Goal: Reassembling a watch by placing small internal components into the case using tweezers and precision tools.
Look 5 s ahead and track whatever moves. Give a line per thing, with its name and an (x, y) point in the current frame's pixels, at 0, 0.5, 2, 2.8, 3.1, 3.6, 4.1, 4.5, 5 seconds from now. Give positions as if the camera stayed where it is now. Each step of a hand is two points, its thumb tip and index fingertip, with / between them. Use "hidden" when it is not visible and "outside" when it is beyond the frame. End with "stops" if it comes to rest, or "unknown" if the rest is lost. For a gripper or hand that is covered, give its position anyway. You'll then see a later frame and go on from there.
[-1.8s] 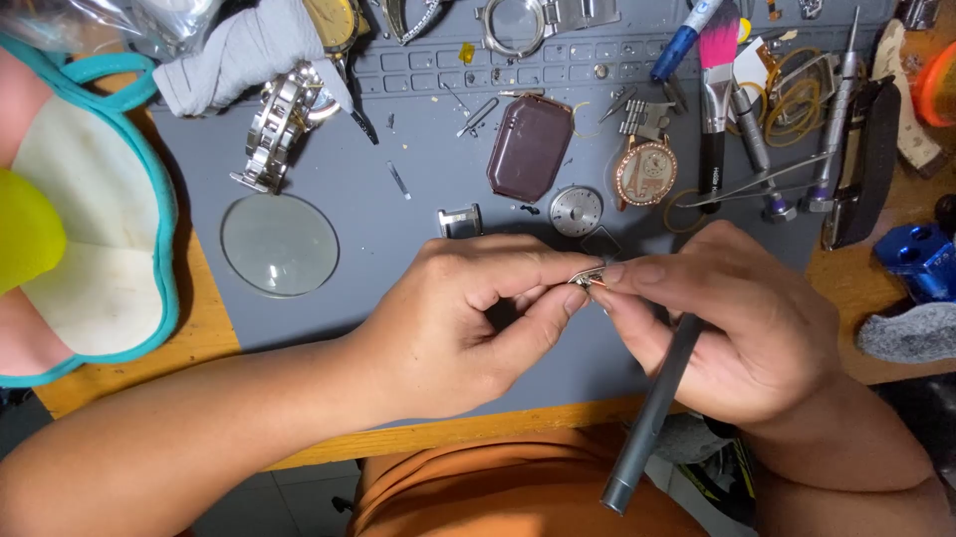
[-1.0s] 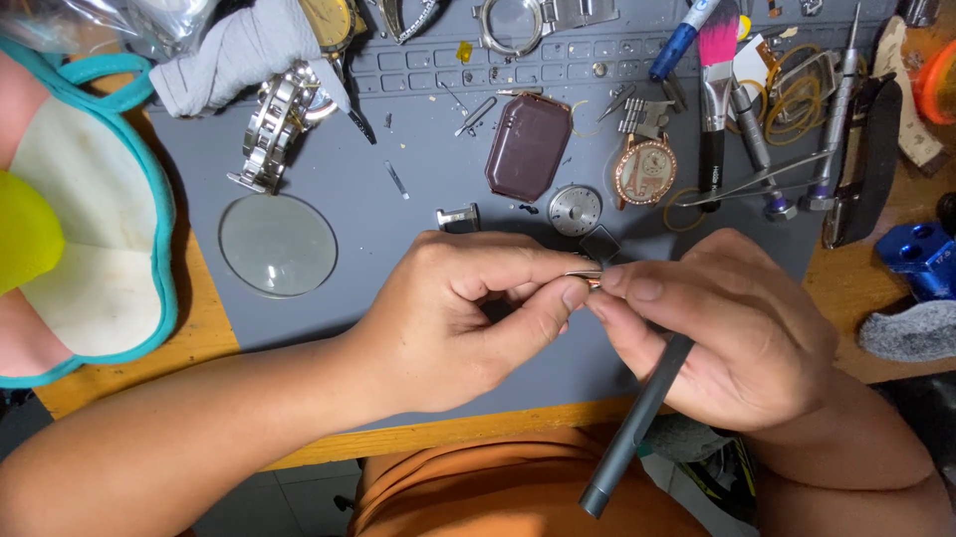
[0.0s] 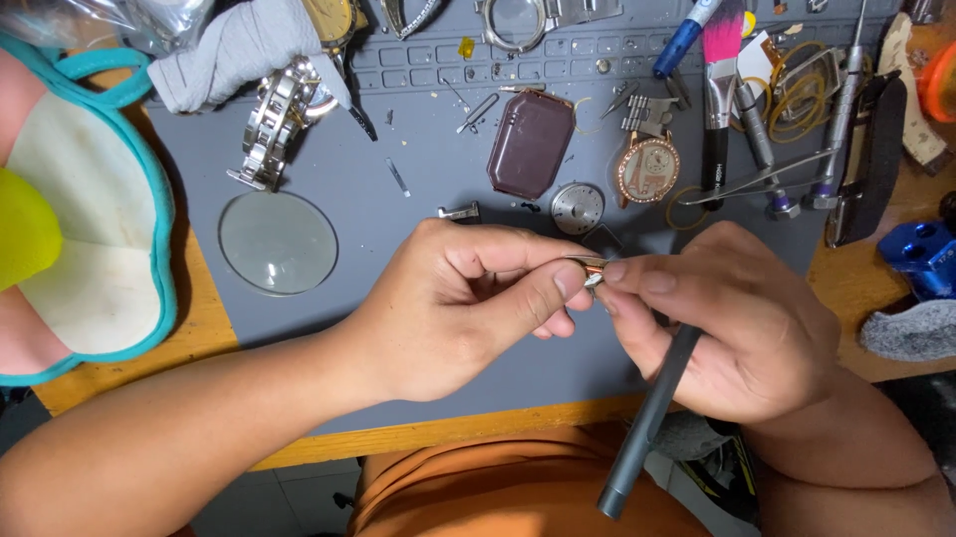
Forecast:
dark gray precision screwdriver: (657, 403) (676, 406) (683, 407) (675, 409) (668, 409) (851, 323) (792, 396) (764, 449) (762, 454)
small gold watch dial with movement: (590, 273) (593, 274) (597, 277) (598, 281) (599, 283) (595, 279) (597, 281) (607, 317) (608, 321)
left hand: (571, 281)/(602, 277) (573, 285)/(613, 274) (580, 284)/(596, 291) (579, 292)/(597, 294) (580, 293)/(600, 298) (577, 290)/(591, 299) (581, 293)/(602, 285) (600, 324)/(628, 305) (602, 322)/(633, 309)
right hand: (613, 291)/(632, 262) (618, 292)/(648, 260) (619, 298)/(657, 277) (610, 304)/(634, 273) (610, 307)/(625, 287) (836, 325)/(742, 283) (704, 391)/(704, 344) (708, 469)/(709, 425) (700, 456)/(714, 421)

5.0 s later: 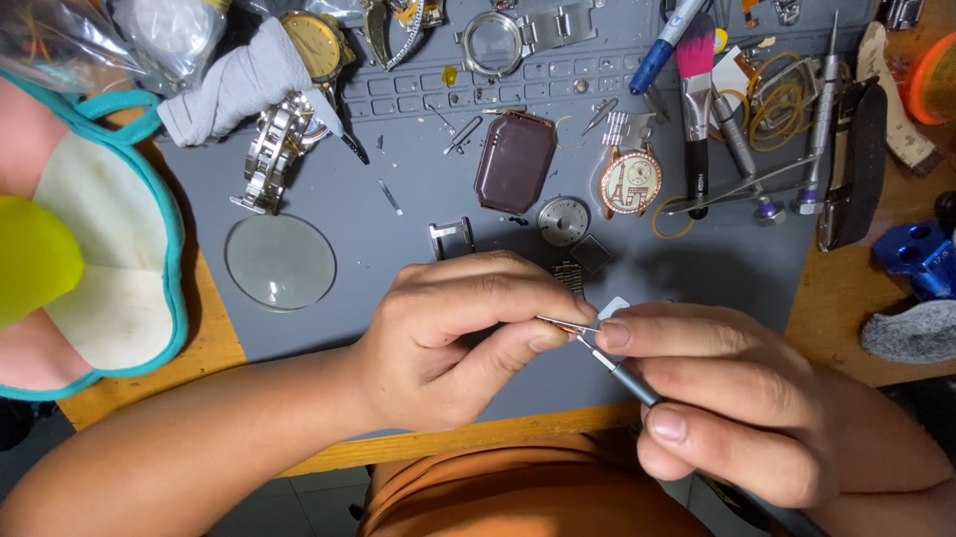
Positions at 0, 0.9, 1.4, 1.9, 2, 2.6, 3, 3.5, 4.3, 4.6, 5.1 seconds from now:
dark gray precision screwdriver: (710, 452) (700, 442) (729, 351) (774, 205) (774, 197) (752, 195) stops
small gold watch dial with movement: (569, 327) (565, 322) (558, 285) (540, 265) (543, 266) (534, 272) (542, 265) (542, 262) (544, 271) (552, 274) (548, 284)
left hand: (554, 328)/(588, 315) (555, 330)/(578, 311) (539, 295)/(566, 281) (519, 285)/(544, 258) (520, 284)/(549, 256) (524, 292)/(560, 271) (524, 293)/(561, 259) (520, 288)/(553, 252) (525, 294)/(552, 263) (528, 298)/(556, 267) (533, 299)/(551, 272)
right hand: (668, 457)/(671, 422) (651, 440)/(659, 413) (670, 308)/(683, 302) (832, 206)/(751, 160) (824, 198)/(745, 140) (567, 292)/(553, 273) (577, 293)/(579, 266) (633, 244)/(606, 252) (620, 237)/(609, 242) (604, 271)/(605, 273) (591, 298)/(604, 286)

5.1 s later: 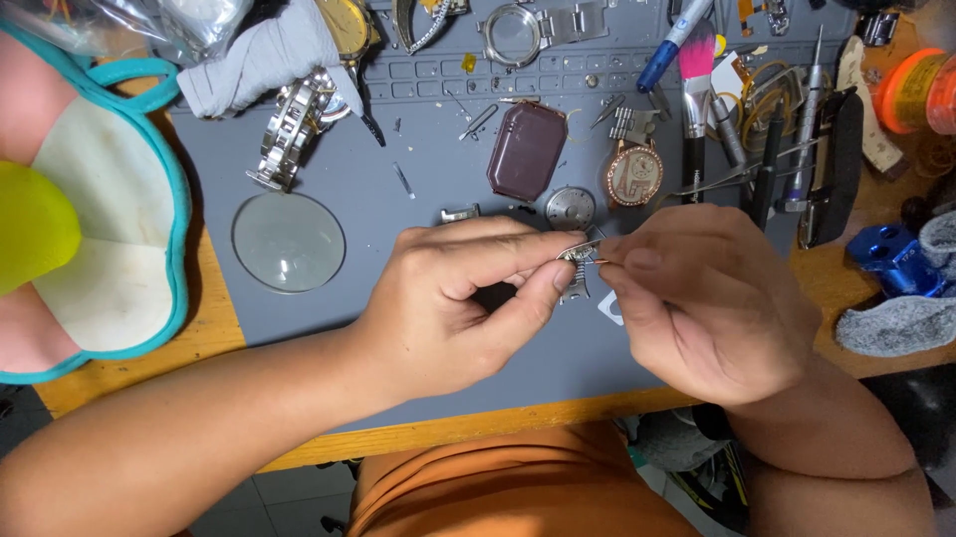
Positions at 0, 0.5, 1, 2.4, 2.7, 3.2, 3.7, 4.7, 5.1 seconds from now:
left hand: (564, 266)/(581, 240) (562, 267)/(587, 238) (564, 272)/(589, 243) (559, 263)/(573, 268) (554, 260)/(566, 275) (553, 250)/(559, 274) (550, 252)/(556, 283) (548, 256)/(562, 278) (556, 257)/(567, 276)
right hand: (612, 270)/(632, 254) (601, 268)/(611, 251) (599, 277)/(614, 260) (588, 292)/(590, 282) (609, 300)/(620, 273) (602, 283)/(640, 261) (582, 301)/(649, 287) (571, 300)/(605, 278) (573, 296)/(602, 278)

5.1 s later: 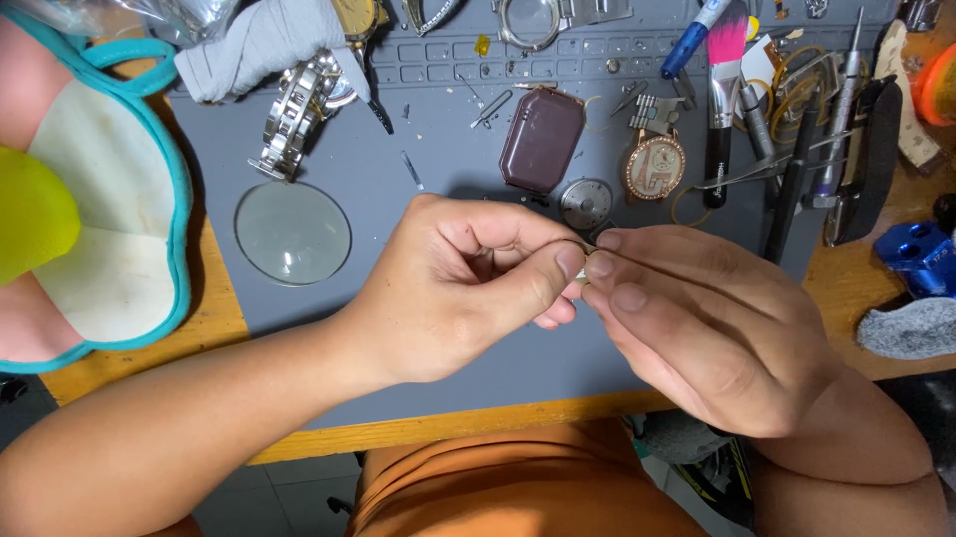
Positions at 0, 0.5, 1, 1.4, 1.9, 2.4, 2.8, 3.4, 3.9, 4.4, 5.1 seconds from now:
small gold watch dial with movement: (584, 265) (590, 271) (593, 270) (592, 273) (593, 271) (597, 280) (598, 281) (597, 281) (595, 283) (594, 288) (603, 298)
left hand: (574, 261)/(584, 281) (574, 261)/(584, 292) (575, 269)/(592, 284) (579, 270)/(593, 288) (588, 275)/(584, 302) (589, 276)/(582, 306) (587, 274)/(583, 301) (589, 274)/(586, 301) (586, 270)/(588, 297) (590, 281)/(581, 308) (589, 296)/(581, 310)
right hand: (590, 300)/(624, 286) (596, 313)/(675, 302) (599, 311)/(679, 311) (599, 311)/(660, 313) (591, 314)/(639, 314) (595, 325)/(675, 306) (594, 326)/(670, 311) (591, 322)/(679, 315) (594, 324)/(680, 311) (592, 340)/(673, 322) (584, 345)/(664, 334)

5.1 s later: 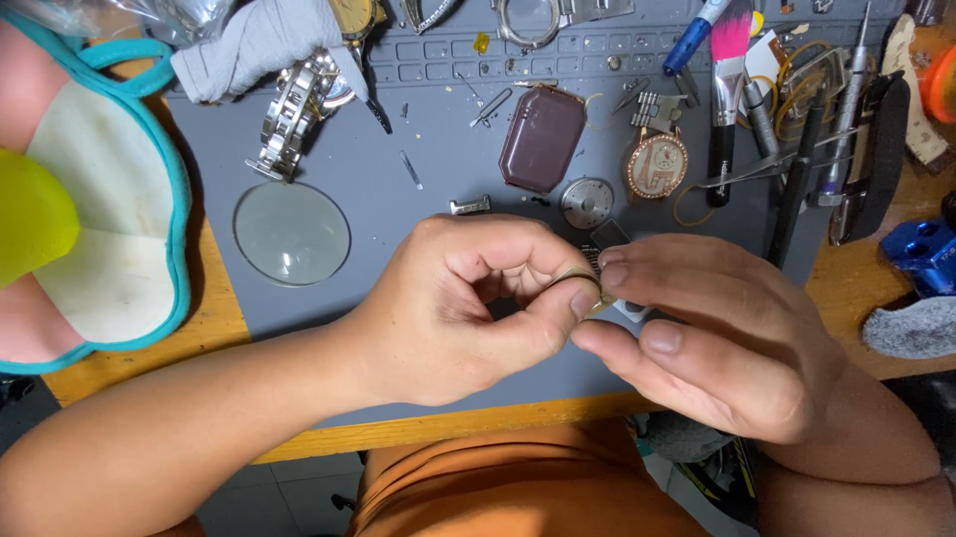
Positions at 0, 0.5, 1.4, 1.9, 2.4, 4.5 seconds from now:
small gold watch dial with movement: (599, 298) (600, 297) (595, 292) (601, 295) (593, 267) (592, 206)
left hand: (585, 296)/(576, 311) (588, 298)/(589, 306) (566, 293)/(610, 294) (573, 308)/(612, 297) (562, 269)/(577, 304) (450, 183)/(478, 151)
right hand: (581, 345)/(660, 335) (586, 346)/(664, 332) (603, 326)/(624, 295) (605, 331)/(623, 291) (609, 304)/(618, 268) (927, 219)/(926, 172)

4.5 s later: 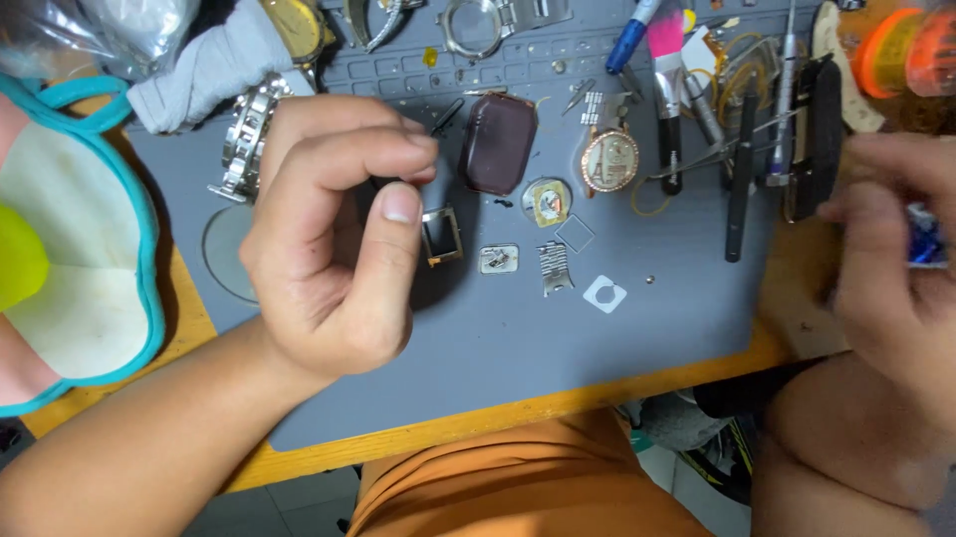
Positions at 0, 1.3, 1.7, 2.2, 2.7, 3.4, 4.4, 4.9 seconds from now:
metal tweezers: (723, 148) (736, 153) (765, 235) (735, 207) (643, 269) (560, 274) (545, 277) (555, 278)
left hand: (393, 189)/(419, 157) (413, 194)/(445, 159) (406, 185)/(444, 160) (509, 265)/(490, 257) (501, 269)/(491, 235) (392, 181)/(441, 156) (405, 178)/(458, 174) (407, 177)/(458, 173)
right hand: (859, 188)/(853, 145) (762, 194)/(752, 155) (764, 191)/(757, 198) (701, 211)/(726, 186) (610, 289)/(631, 262) (547, 292)/(555, 267) (533, 288)/(544, 266) (548, 289)/(557, 267)

